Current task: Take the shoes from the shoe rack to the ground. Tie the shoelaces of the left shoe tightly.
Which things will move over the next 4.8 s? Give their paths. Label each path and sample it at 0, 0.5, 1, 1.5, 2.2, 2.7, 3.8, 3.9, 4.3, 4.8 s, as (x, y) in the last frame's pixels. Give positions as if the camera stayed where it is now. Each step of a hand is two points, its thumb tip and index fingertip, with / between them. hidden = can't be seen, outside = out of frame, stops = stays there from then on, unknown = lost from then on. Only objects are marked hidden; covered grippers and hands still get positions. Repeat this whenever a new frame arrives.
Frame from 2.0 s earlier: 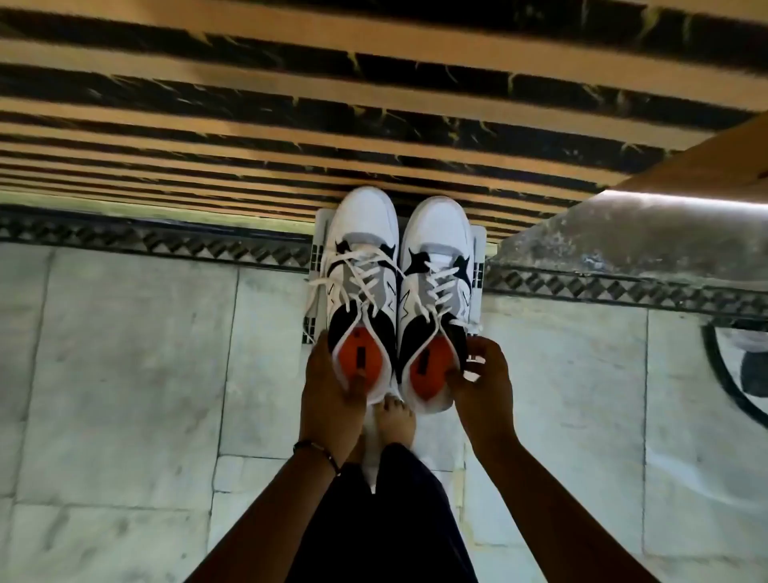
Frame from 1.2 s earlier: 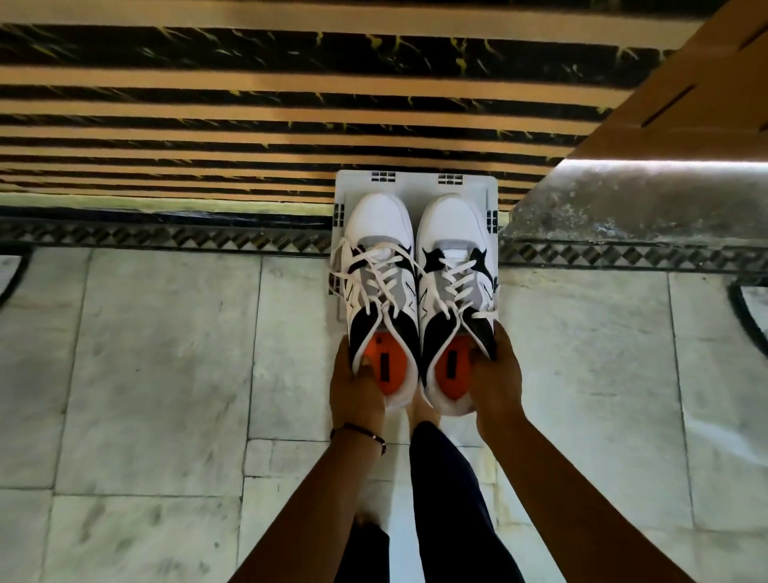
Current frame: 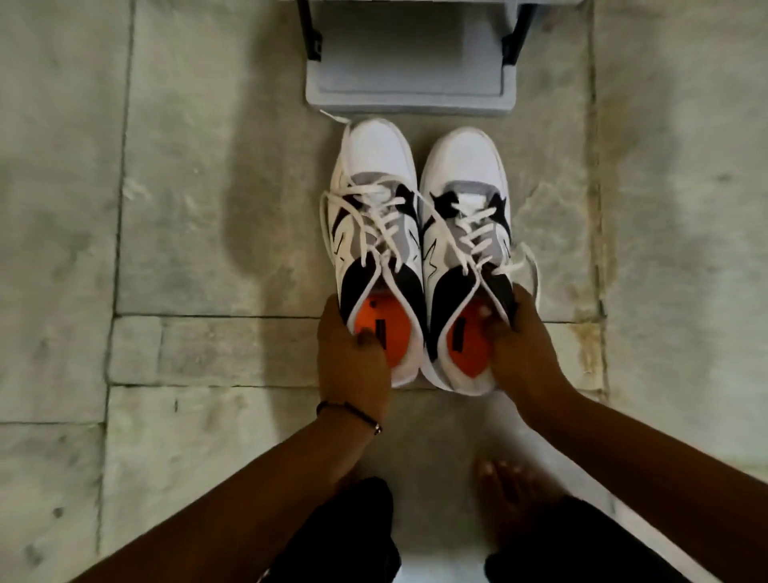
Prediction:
white and black sneaker with orange insole: (377, 252) (391, 223) (391, 231) (390, 231) (388, 235) (389, 246) (388, 241) (387, 240) (386, 233) (389, 231)
white and black sneaker with orange insole: (467, 260) (472, 235) (478, 243) stops
left hand: (364, 325)/(352, 283) (390, 283)/(382, 249) (393, 198)/(372, 181) (375, 179)/(393, 187) (415, 172)/(409, 177) (428, 4)/(463, 5) (387, 46)/(414, 52) (385, 5)/(411, 21) (290, 29)/(312, 42) (339, 173)/(333, 137)
right hand: (483, 302)/(491, 276) (488, 254)/(496, 240) (447, 161)/(431, 117) (386, 193)/(393, 199) (414, 76)/(404, 88) (378, 140)/(370, 126) (416, 61)/(412, 48) (418, 54)/(415, 42) (494, 79)/(484, 100) (488, 183)/(464, 149)

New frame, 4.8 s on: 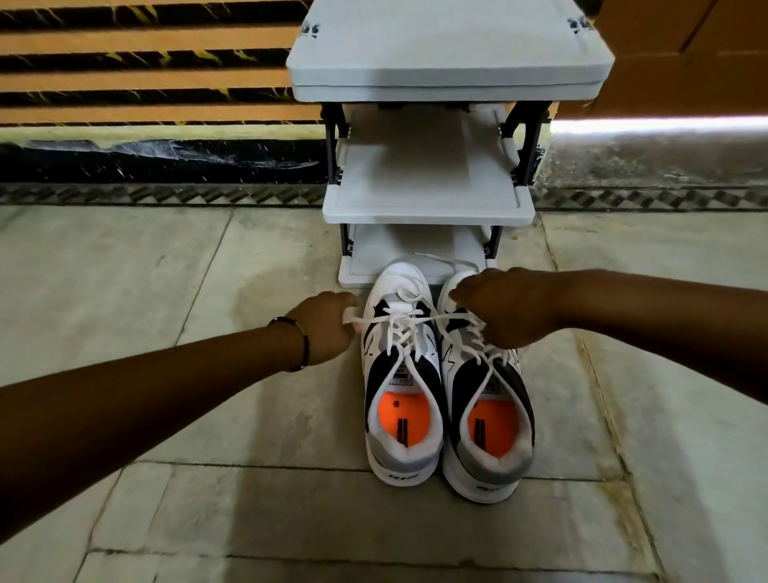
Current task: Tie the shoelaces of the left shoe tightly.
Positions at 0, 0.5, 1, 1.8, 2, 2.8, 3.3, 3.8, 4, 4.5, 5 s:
left hand: (360, 325)/(357, 299) (391, 314)/(404, 314) (340, 311)/(367, 320) (316, 320)/(341, 330) (310, 331)/(337, 341) (387, 303)/(403, 300) (398, 321)/(387, 303) (403, 308)/(394, 310) (399, 306)/(391, 308) (398, 309)/(400, 305) (402, 313)/(405, 298)
right hand: (484, 332)/(462, 307) (421, 309)/(412, 314) (428, 325)/(415, 327) (442, 347)/(432, 349) (446, 355)/(433, 360) (406, 294)/(394, 302) (409, 318)/(396, 296) (408, 322)/(393, 310) (398, 326)/(397, 314) (401, 314)/(397, 314) (404, 319)/(396, 321)

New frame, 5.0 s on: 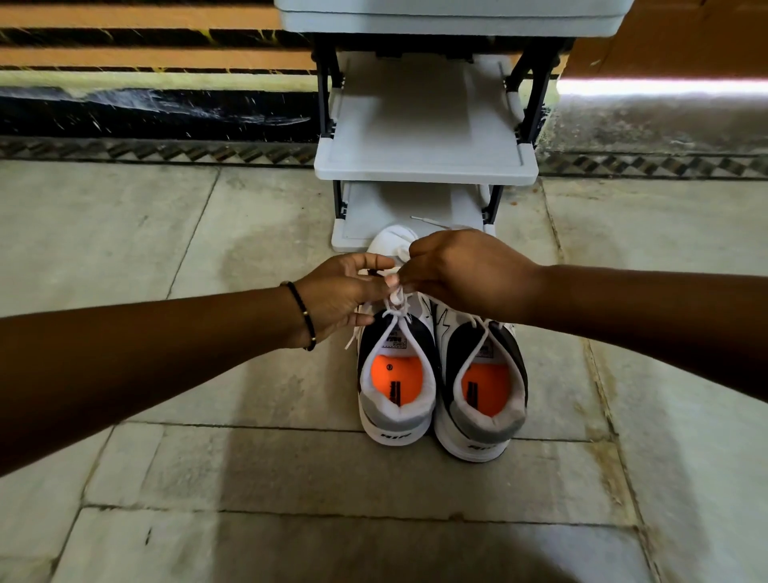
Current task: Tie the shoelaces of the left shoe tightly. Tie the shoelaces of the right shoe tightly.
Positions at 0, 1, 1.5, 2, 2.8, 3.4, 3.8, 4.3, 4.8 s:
left hand: (399, 278)/(402, 264) (385, 285)/(400, 288) (388, 272)/(385, 279) (347, 267)/(344, 268) (431, 258)/(428, 265) (473, 310)/(458, 314) (490, 303)/(451, 312) (491, 264)/(496, 257) (477, 259)/(489, 252)
right hand: (402, 282)/(393, 286) (393, 293)/(412, 289) (407, 293)/(405, 283) (449, 331)/(453, 329) (498, 337)/(512, 349) (492, 314)/(487, 314) (508, 279)/(492, 287) (478, 303)/(478, 304) (475, 275)/(476, 299)

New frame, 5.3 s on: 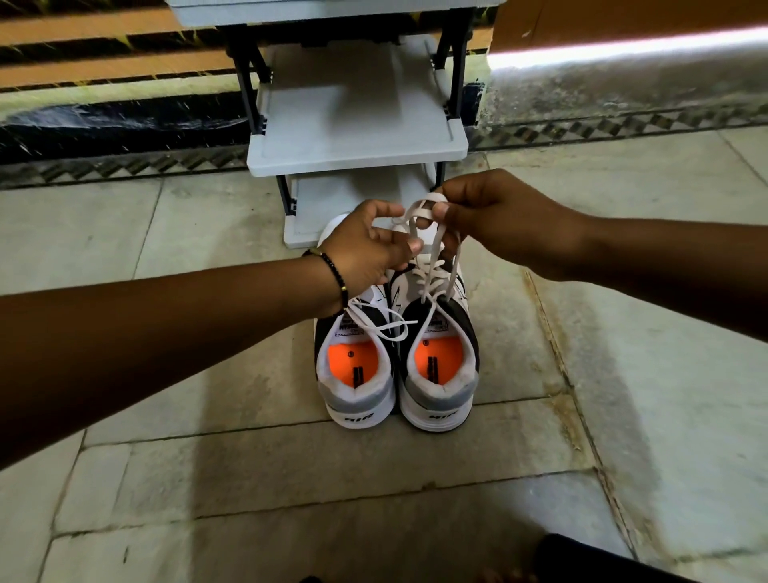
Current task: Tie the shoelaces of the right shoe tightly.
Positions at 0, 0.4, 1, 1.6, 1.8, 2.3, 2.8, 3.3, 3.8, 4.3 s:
left hand: (420, 241)/(407, 213) (421, 228)/(424, 230) (424, 245)/(435, 250) (422, 246)/(452, 236) (435, 256)/(444, 240) (412, 210)/(419, 197) (316, 250)/(309, 243) (409, 296)/(429, 285) (389, 280)/(412, 282) (379, 276)/(397, 282)
right hand: (429, 203)/(417, 229) (435, 198)/(434, 229) (432, 225)/(430, 234) (443, 230)/(435, 225) (432, 232)/(425, 226) (431, 213)/(424, 213) (516, 238)/(521, 255) (438, 296)/(437, 292) (457, 288)/(448, 293) (466, 280)/(464, 293)

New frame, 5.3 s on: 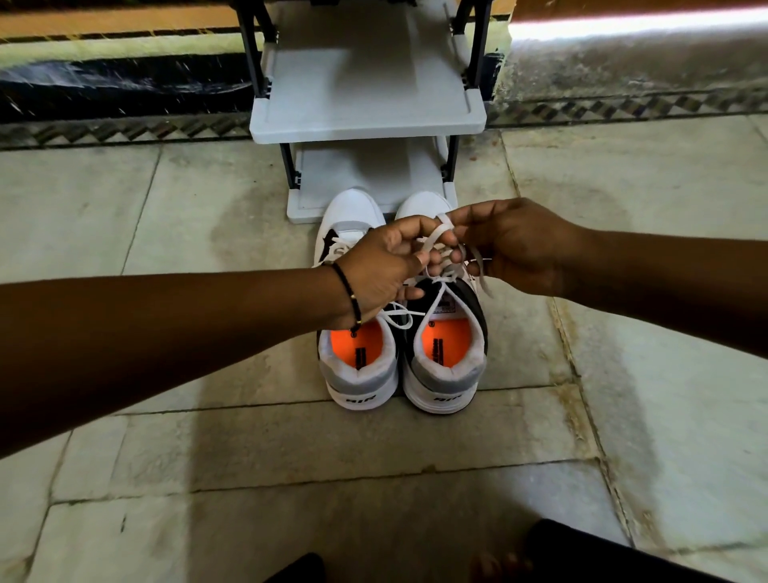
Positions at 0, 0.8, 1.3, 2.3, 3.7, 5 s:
left hand: (434, 253)/(456, 241) (446, 250)/(441, 251) (448, 230)/(438, 229) (442, 243)/(441, 223) (436, 247)/(459, 247) (421, 248)/(386, 250)
right hand: (455, 237)/(430, 230) (451, 264)/(429, 244) (454, 237)/(444, 234) (451, 239)/(442, 240) (445, 242)/(479, 247) (480, 298)/(527, 305)

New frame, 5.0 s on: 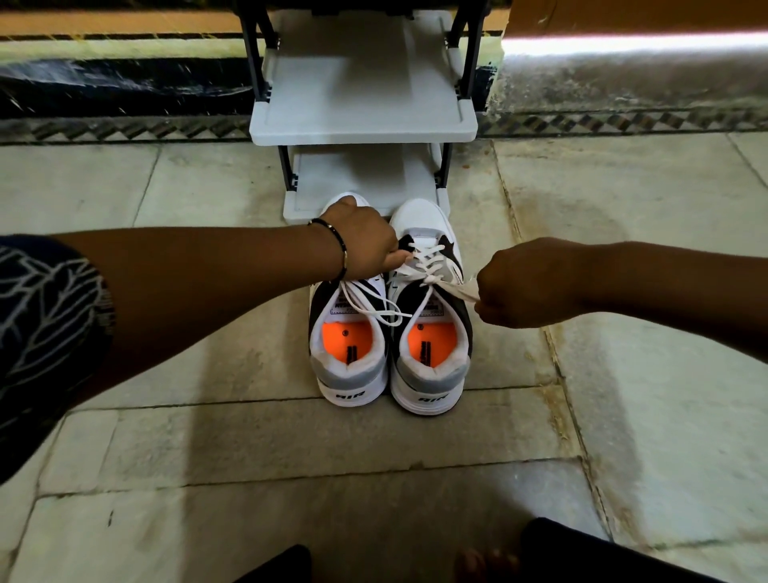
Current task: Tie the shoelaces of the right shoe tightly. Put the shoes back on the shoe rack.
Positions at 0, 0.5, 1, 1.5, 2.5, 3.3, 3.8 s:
white and black sneaker with orange insole: (348, 301) (348, 301) (347, 286) (348, 281) hidden outside outside
white and black sneaker with orange insole: (427, 305) (428, 305) (422, 283) (421, 265) hidden outside outside
left hand: (413, 249)/(379, 251) (382, 269)/(364, 223) (359, 303)/(331, 255) (354, 288)/(331, 264) unknown
right hand: (468, 298)/(512, 304) (445, 301)/(484, 314) (428, 305)/(435, 255) (425, 290)/(427, 252) unknown

